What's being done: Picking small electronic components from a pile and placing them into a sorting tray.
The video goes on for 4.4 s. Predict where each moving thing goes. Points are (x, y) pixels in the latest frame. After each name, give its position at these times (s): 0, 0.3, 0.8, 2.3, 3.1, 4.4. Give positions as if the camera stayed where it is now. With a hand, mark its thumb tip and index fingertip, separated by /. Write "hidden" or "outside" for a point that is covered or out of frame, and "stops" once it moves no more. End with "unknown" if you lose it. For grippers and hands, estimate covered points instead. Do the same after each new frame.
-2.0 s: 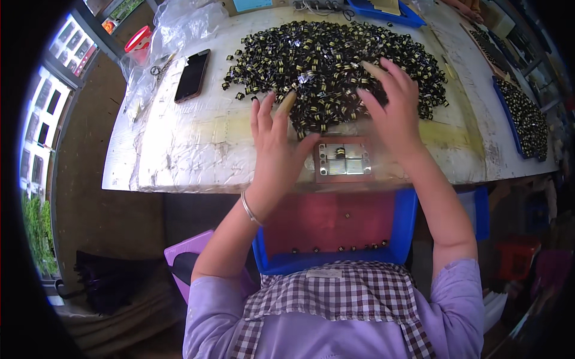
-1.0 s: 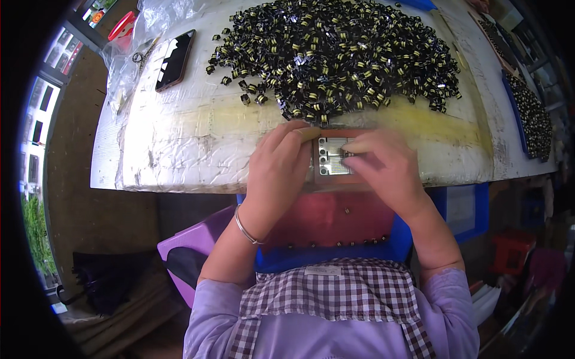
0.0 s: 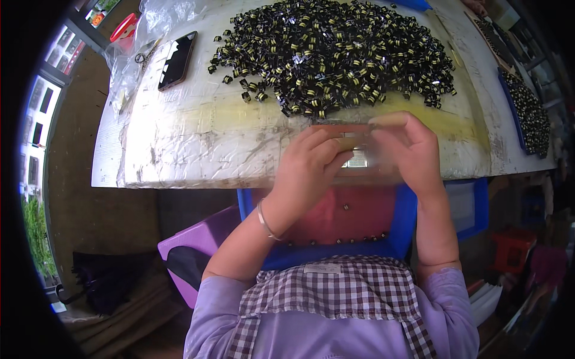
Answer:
small black and yellow component: (372, 127) (375, 128) (348, 146) hidden hidden hidden
left hand: (345, 155)/(347, 143) (348, 156)/(352, 144) (321, 113)/(319, 101) (319, 146)/(316, 128) (349, 155)/(356, 142) (321, 134)/(319, 125)
right hand: (376, 135)/(374, 124) (382, 129)/(376, 120) (357, 150)/(353, 142) (359, 160)/(358, 150) (370, 143)/(362, 128) (354, 156)/(354, 144)

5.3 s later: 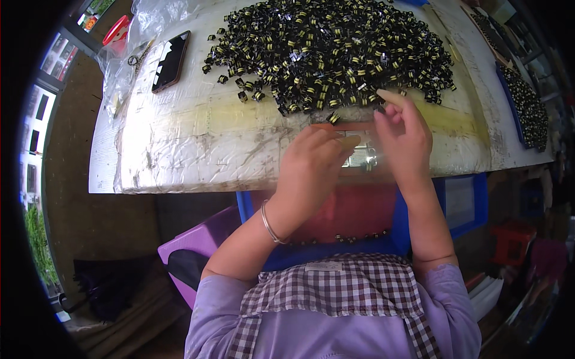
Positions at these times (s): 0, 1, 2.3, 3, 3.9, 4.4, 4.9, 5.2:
small black and yellow component: (381, 107) (343, 144) hidden hidden hidden hidden hidden hidden
small black and yellow component: hidden hidden hidden hidden (376, 112) (360, 142) (342, 144) (339, 147)
left hand: (346, 152)/(351, 141) (330, 125)/(332, 113) (332, 136)/(334, 119) (332, 145)/(328, 134) (347, 150)/(351, 139) (310, 115)/(306, 105) (323, 140)/(328, 118) (322, 137)/(326, 117)
right hand: (377, 115)/(384, 100) (355, 147)/(352, 137) (367, 131)/(366, 118) (353, 150)/(351, 140) (374, 120)/(374, 100) (368, 147)/(365, 133) (350, 150)/(349, 141) (349, 152)/(346, 144)

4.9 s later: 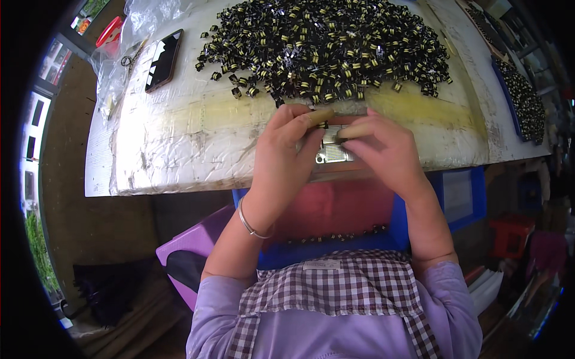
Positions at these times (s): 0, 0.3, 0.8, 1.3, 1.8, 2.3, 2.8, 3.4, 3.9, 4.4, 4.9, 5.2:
small black and yellow component: (322, 125) (322, 123) (324, 136) hidden hidden hidden hidden hidden hidden hidden hidden hidden
small black and yellow component: hidden hidden (363, 98) (358, 124) (341, 137) (339, 138) (339, 138) (340, 148) hidden hidden hidden hidden
small black and yellow component: hidden hidden hidden hidden hidden hidden hidden hidden (367, 85) (346, 138) (345, 139) hidden
small black and yellow component: hidden hidden hidden hidden hidden hidden hidden hidden (301, 120) (303, 120) (318, 136) (321, 136)
left hand: (320, 135)/(325, 113) (319, 132)/(323, 112) (330, 138)/(327, 127) (343, 147)/(346, 137) (315, 120)/(315, 111) (318, 129)/(327, 106) (312, 142)/(321, 124) (335, 137)/(341, 124) (346, 145)/(350, 135) (304, 125)/(301, 106) (328, 138)/(330, 122) (325, 142)/(320, 122)
right hand: (348, 145)/(346, 136) (347, 146)/(344, 138) (358, 101)/(367, 89) (366, 130)/(362, 113) (351, 144)/(348, 134) (352, 145)/(351, 135) (350, 145)/(345, 133) (350, 151)/(350, 142) (373, 88)/(370, 73) (355, 144)/(351, 131) (354, 142)/(352, 131) (366, 109)/(366, 97)

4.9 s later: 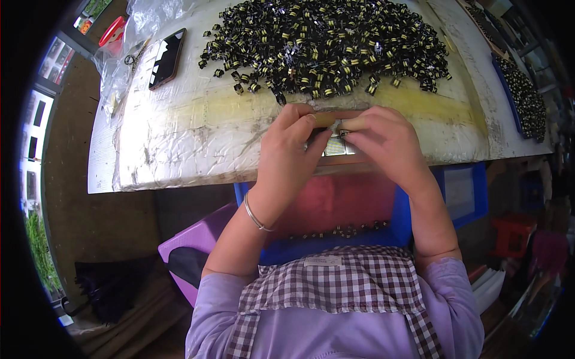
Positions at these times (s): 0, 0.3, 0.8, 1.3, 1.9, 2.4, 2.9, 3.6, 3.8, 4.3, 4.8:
small black and yellow component: hidden hidden (359, 102) (356, 117) (359, 117) (351, 121) (351, 119) (354, 120) (354, 129) (342, 133) hidden
left hand: (326, 133)/(328, 117) (323, 137)/(319, 118) (347, 138)/(348, 129) (345, 138)/(350, 126) (346, 136)/(351, 124) (337, 138)/(339, 127) (337, 138)/(340, 127) (341, 152)/(343, 139) (319, 137)/(307, 129) (320, 129)/(312, 122) (343, 140)/(346, 129)
right hand: (352, 137)/(349, 126) (363, 105)/(363, 93) (363, 106)/(361, 94) (363, 121)/(364, 105) (362, 122)/(360, 108) (352, 127)/(349, 111) (351, 127)/(350, 110) (353, 127)/(350, 111) (356, 134)/(352, 119) (351, 138)/(346, 127) (362, 103)/(365, 93)

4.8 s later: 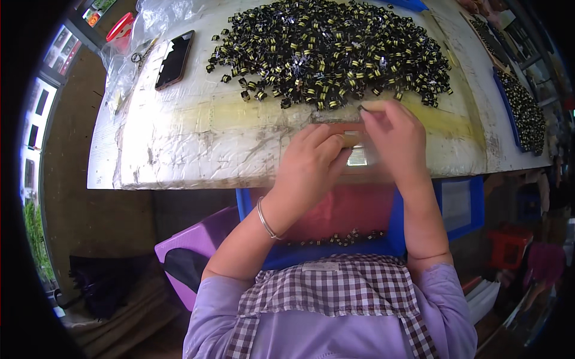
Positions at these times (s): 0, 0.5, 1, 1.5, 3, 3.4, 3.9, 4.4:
small black and yellow component: (362, 109) (369, 119) (362, 130) (356, 129) (353, 142) (351, 142) (336, 142) hidden
left hand: (346, 151)/(349, 140) (345, 151)/(349, 141) (343, 147)/(349, 137) (338, 150)/(343, 139) (302, 126)/(292, 91) (306, 126)/(296, 93) (311, 128)/(315, 118) (309, 126)/(316, 111)
right hand: (365, 115)/(369, 105) (370, 123)/(373, 109) (360, 136)/(359, 122) (356, 136)/(355, 122) (348, 149)/(348, 137) (354, 150)/(349, 136) (341, 151)/(340, 140) (375, 102)/(381, 87)

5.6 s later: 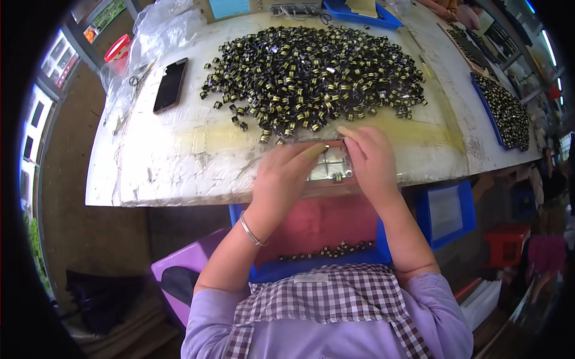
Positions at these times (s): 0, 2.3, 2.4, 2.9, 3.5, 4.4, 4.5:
small black and yellow component: hidden (271, 149) (272, 149) (273, 147) (295, 153) hidden hidden
left hand: (316, 163)/(319, 147) (267, 156)/(273, 136) (270, 155)/(273, 141) (272, 151)/(271, 139) (293, 157)/(290, 146) (333, 168)/(334, 158) (334, 168)/(335, 157)
right hand: (348, 142)/(345, 127) (321, 169)/(321, 162) (323, 169)/(322, 162) (318, 165)/(317, 158) (330, 167)/(329, 156) (357, 152)/(352, 139) (354, 153)/(350, 141)

